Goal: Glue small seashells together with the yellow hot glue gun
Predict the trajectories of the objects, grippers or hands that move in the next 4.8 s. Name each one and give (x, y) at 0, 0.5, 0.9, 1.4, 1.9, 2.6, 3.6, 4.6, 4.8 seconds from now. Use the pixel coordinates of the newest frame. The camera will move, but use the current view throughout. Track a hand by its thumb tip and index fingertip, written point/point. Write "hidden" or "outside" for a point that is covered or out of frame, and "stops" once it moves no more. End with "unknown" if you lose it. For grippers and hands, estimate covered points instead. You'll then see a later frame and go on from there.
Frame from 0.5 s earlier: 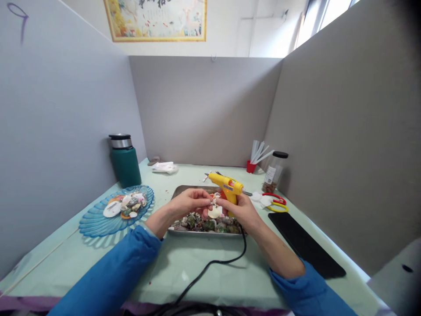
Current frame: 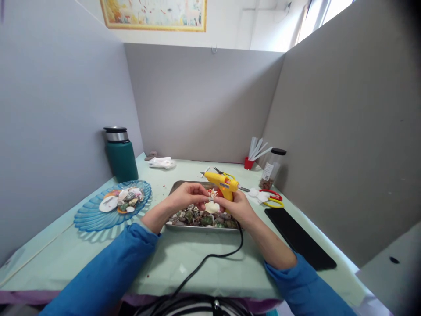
left hand: (211, 199)/(209, 197) (195, 201)/(193, 201) (185, 200)/(191, 198) (188, 201)/(190, 200) (191, 205)/(193, 206) (183, 209)/(192, 209) (201, 198)/(199, 198) (191, 204)/(190, 204) (198, 196)/(196, 196)

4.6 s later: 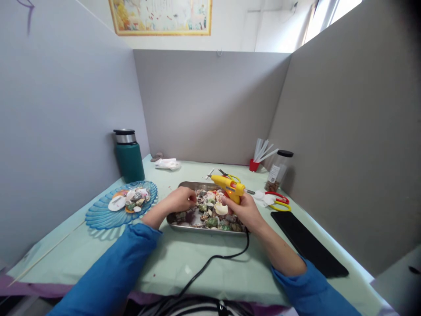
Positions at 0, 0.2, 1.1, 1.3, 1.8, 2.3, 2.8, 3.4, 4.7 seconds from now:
yellow hot glue gun: (230, 186) (230, 186) (227, 186) (234, 183) (235, 183) (232, 184) (229, 185) (237, 181) (231, 191)
left hand: (195, 205)/(195, 205) (203, 197)/(200, 198) (214, 203)/(214, 204) (209, 203)/(206, 204) (202, 224)/(208, 221) (208, 197)/(203, 194) (216, 200)/(211, 196) (204, 199)/(203, 198) (133, 132)/(114, 124)
right hand: (221, 197)/(224, 199) (222, 197)/(224, 199) (216, 202)/(217, 196) (223, 193)/(225, 191) (225, 193)/(226, 193) (223, 195)/(224, 194) (220, 198)/(220, 196) (228, 192)/(228, 190) (224, 199)/(226, 202)

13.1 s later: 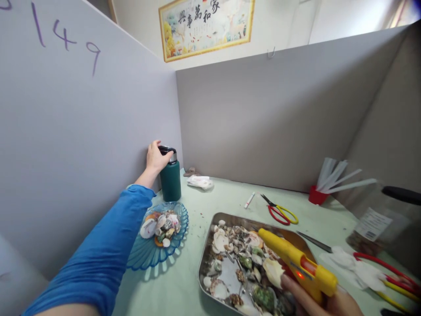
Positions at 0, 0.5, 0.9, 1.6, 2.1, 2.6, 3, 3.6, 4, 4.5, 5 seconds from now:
yellow hot glue gun: hidden (307, 250) (300, 252) (315, 254) (307, 253) (312, 256) (317, 257) (302, 267) (289, 277) (291, 278) (285, 281)
small seashell: hidden hidden hidden hidden hidden (287, 279) (289, 276) (254, 233) stops
left hand: (172, 152)/(161, 143) (226, 196)/(228, 188) (167, 159)/(171, 143) (242, 240)/(246, 235) (241, 251)/(246, 251) (296, 293)/(285, 281) (290, 287)/(284, 274) (256, 237)/(249, 233) (257, 238)/(247, 232) (251, 233)/(246, 226) (252, 235)/(247, 229)

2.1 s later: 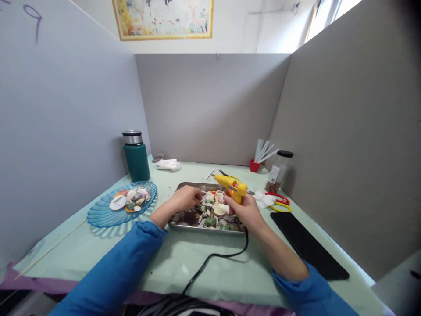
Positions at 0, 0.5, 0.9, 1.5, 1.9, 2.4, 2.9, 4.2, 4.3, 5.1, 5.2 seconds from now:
yellow hot glue gun: (232, 185) (231, 183) (234, 184) (227, 191) (220, 198) (221, 199) (218, 201) stops
small seashell: hidden (219, 199) (220, 198) (202, 179) stops
left hand: (198, 201)/(201, 201) (222, 203)/(219, 202) (219, 201)/(219, 199) (202, 180)/(199, 181) stops
right hand: (225, 195)/(225, 196) (221, 194)/(221, 193) (223, 193)/(223, 194) (221, 201)/(223, 196) (223, 206)/(219, 196) (225, 205)/(220, 195) (222, 206)/(218, 196) stops

